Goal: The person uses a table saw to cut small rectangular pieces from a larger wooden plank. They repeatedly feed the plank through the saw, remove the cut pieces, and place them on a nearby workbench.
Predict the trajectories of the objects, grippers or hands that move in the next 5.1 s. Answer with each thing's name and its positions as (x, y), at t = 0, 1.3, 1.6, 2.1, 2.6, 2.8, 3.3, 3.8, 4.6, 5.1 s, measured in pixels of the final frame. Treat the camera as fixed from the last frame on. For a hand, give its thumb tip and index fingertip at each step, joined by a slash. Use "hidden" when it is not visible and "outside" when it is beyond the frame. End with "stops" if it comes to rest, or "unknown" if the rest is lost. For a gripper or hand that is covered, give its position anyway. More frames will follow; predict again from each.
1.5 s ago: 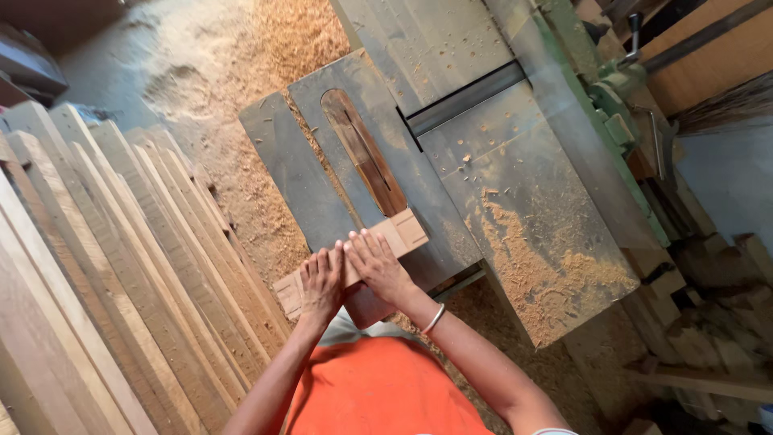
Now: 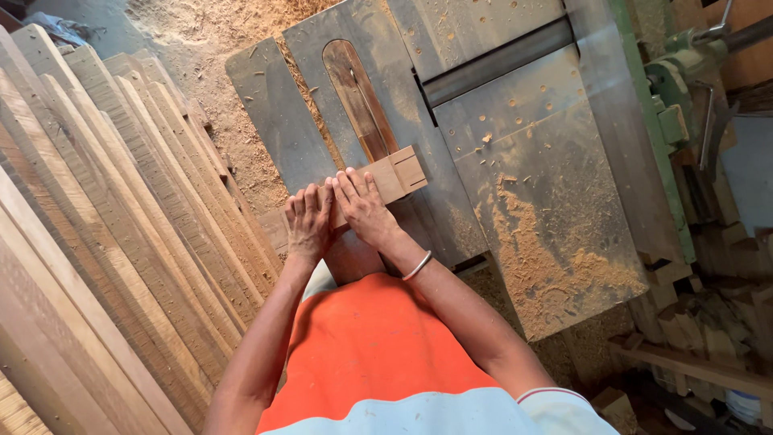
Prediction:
wooden plank with tenon ends: (343, 204) (338, 196) (338, 194) (337, 190) (335, 184) (335, 183) (335, 182) (363, 270) (354, 330) (338, 307)
small rectangular wood offcut: hidden hidden hidden hidden hidden hidden hidden hidden (471, 306) (497, 304)
left hand: (343, 222)/(327, 180) (339, 226)/(319, 172) (341, 223)/(319, 170) (342, 218)/(318, 166) (340, 215)/(316, 160) (340, 214)/(315, 159) (338, 209)/(317, 155) (355, 282)/(364, 271) (311, 328)/(340, 309) (306, 306)/(330, 325)
right hand: (351, 208)/(333, 175) (337, 199)/(324, 166) (332, 203)/(322, 167) (331, 196)/(321, 162) (326, 194)/(318, 156) (325, 194)/(317, 154) (327, 185)/(317, 151) (374, 277)/(367, 253) (454, 322)/(440, 307) (474, 312)/(465, 311)

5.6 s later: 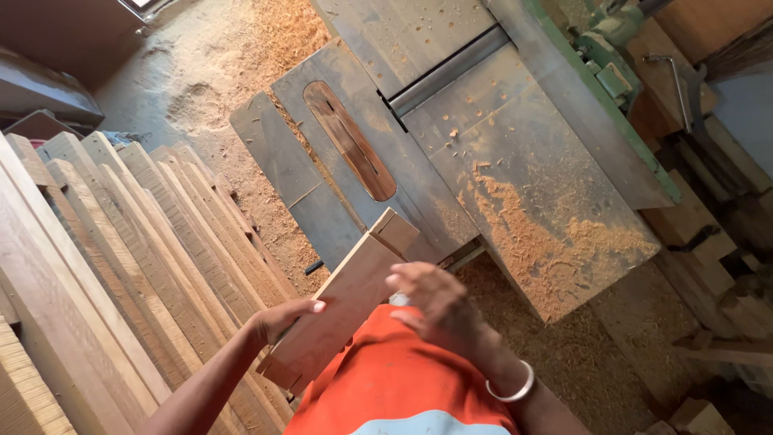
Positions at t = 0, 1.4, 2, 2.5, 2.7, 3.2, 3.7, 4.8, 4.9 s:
wooden plank with tenon ends: (339, 302) (345, 225) (342, 220) (339, 220) (339, 219) (338, 216) (336, 211) (345, 310) (339, 318)
small rectangular wood offcut: hidden hidden hidden hidden hidden hidden hidden (444, 298) (449, 316)
left hand: (319, 303)/(342, 313) (351, 250)/(333, 211) (344, 251)/(329, 206) (342, 249)/(327, 205) (344, 248)/(327, 205) (341, 246)/(325, 203) (340, 241)/(323, 197) (318, 297)/(316, 286) (316, 305)/(315, 293)
right hand: (393, 312)/(392, 277) (351, 225)/(340, 204) (349, 220)/(337, 200) (347, 218)/(334, 198) (347, 218)/(333, 198) (345, 216)/(331, 195) (343, 210)/(329, 189) (438, 323)/(472, 306) (447, 347)/(480, 318)

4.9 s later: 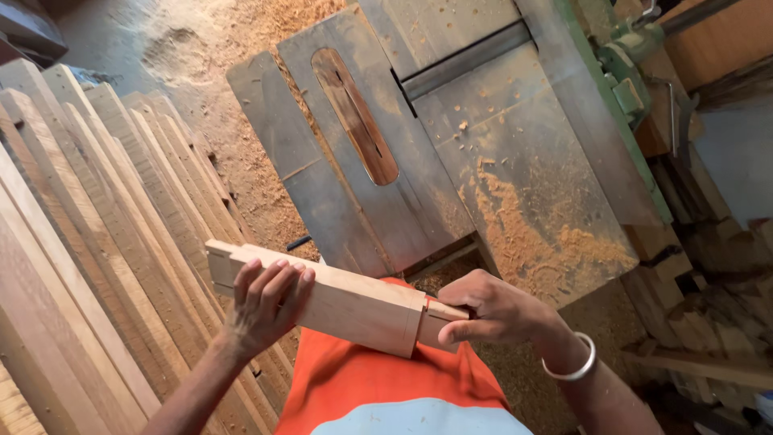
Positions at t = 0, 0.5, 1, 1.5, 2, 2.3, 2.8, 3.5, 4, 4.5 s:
wooden plank with tenon ends: (332, 302) (338, 327) (322, 323) (278, 257) (299, 260) (336, 267) (316, 265) (329, 238) (336, 209) (334, 197)
small rectangular wood offcut: (447, 311) (447, 339) (453, 308) hidden hidden hidden hidden hidden hidden hidden
left hand: (304, 285)/(308, 273) (300, 313)/(313, 292) (296, 323)/(284, 283) (291, 283)/(301, 220) (322, 282)/(339, 276) (314, 306)/(307, 263) (311, 287)/(314, 245) (330, 254)/(327, 218) (335, 232)/(333, 190) (333, 215)/(330, 174)
right hand: (444, 342)/(476, 315) (446, 356)/(461, 349) (452, 325)/(476, 298) (355, 315)/(371, 269) (382, 275)/(376, 272) (403, 270)/(395, 271) (350, 291)/(358, 270) (342, 240)/(338, 213) (347, 209)/(340, 182) (343, 194)/(337, 168)

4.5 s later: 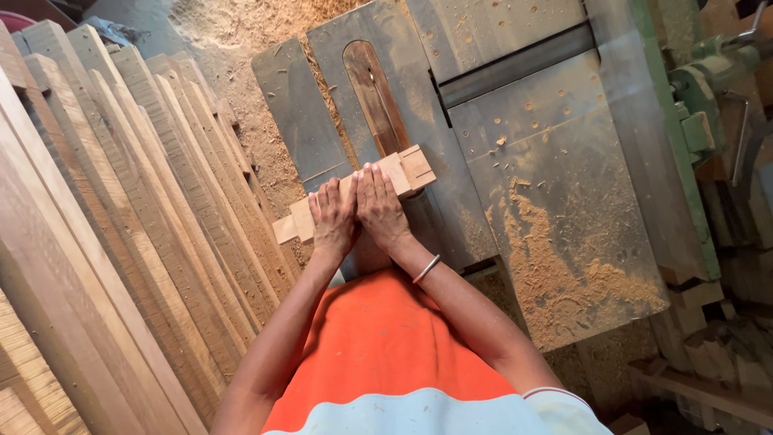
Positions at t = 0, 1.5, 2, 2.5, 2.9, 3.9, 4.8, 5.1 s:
wooden plank with tenon ends: (355, 197) (350, 182) (370, 233) (363, 226) (364, 227) (380, 252) (364, 202) (360, 195)
small rectangular wood offcut: hidden hidden hidden hidden (430, 215) (532, 267) (569, 270) (569, 270)
left hand: (352, 214)/(353, 173) (351, 203)/(350, 154) (371, 253)/(370, 210) (362, 235)/(354, 200) (375, 249)/(351, 205) (387, 274)/(370, 232) (370, 222)/(354, 179) (363, 214)/(349, 171)
right hand: (364, 196)/(361, 168) (361, 180)/(354, 150) (382, 234)/(379, 207) (380, 239)/(360, 209) (397, 237)/(411, 218) (524, 261)/(521, 271) (372, 209)/(362, 184) (369, 202)/(358, 176)

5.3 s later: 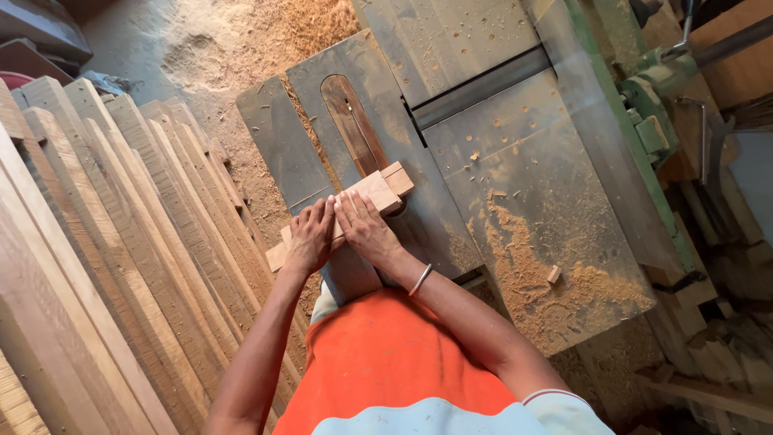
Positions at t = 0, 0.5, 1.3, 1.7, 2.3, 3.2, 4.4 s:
wooden plank with tenon ends: (341, 217) (340, 215) (338, 216) (337, 212) (336, 208) (338, 208) (358, 352)
left hand: (347, 237)/(329, 196) (347, 237)/(329, 194) (347, 238)/(328, 195) (344, 234)/(326, 191) (344, 230)/(325, 187) (346, 224)/(328, 185) (316, 321)/(353, 339)
right hand: (350, 225)/(338, 201) (351, 224)/(338, 199) (350, 224)/(336, 200) (348, 221)/(335, 197) (345, 216)/(331, 191) (348, 215)/(334, 190) (458, 331)/(436, 316)

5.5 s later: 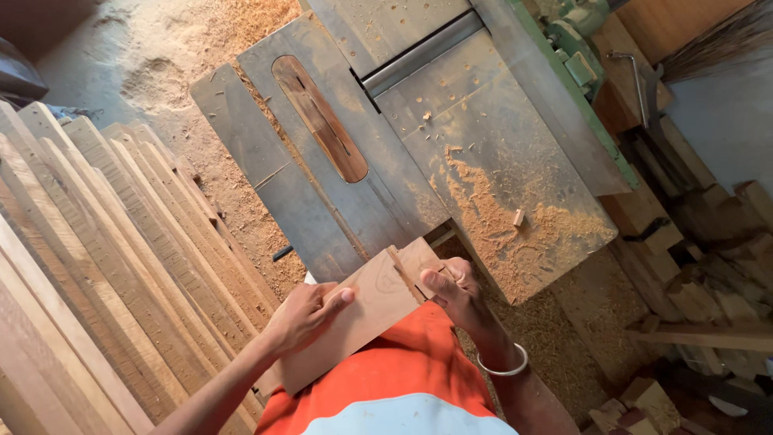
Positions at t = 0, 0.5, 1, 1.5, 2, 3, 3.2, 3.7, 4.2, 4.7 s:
wooden plank with tenon ends: (350, 318) (339, 307) (276, 300) (221, 346) (251, 386) (346, 434) (347, 424) (349, 401) (352, 377) (328, 407)
small rectangular wood offcut: hidden hidden hidden hidden hidden (390, 288) (390, 288) (394, 278) (423, 314) hidden
small rectangular wood offcut: (448, 273) (462, 265) (432, 261) (280, 242) (520, 212) hidden hidden hidden hidden hidden
left hand: (351, 290)/(331, 313) (342, 278)/(314, 306) (251, 267)/(271, 283) (190, 328)/(215, 324) (235, 368)/(241, 389) (350, 351)/(343, 361) (344, 301)/(335, 301) (336, 299)/(329, 287) (362, 309)/(353, 299) (305, 407)/(313, 410)
right hand: (428, 271)/(450, 293) (468, 261)/(454, 260) (418, 257)/(429, 254) (290, 265)/(279, 250) (507, 220)/(515, 215) (423, 297)/(425, 283) (422, 285)/(428, 279) (383, 292)/(391, 279) (417, 318)/(425, 310) (515, 224)/(552, 200)

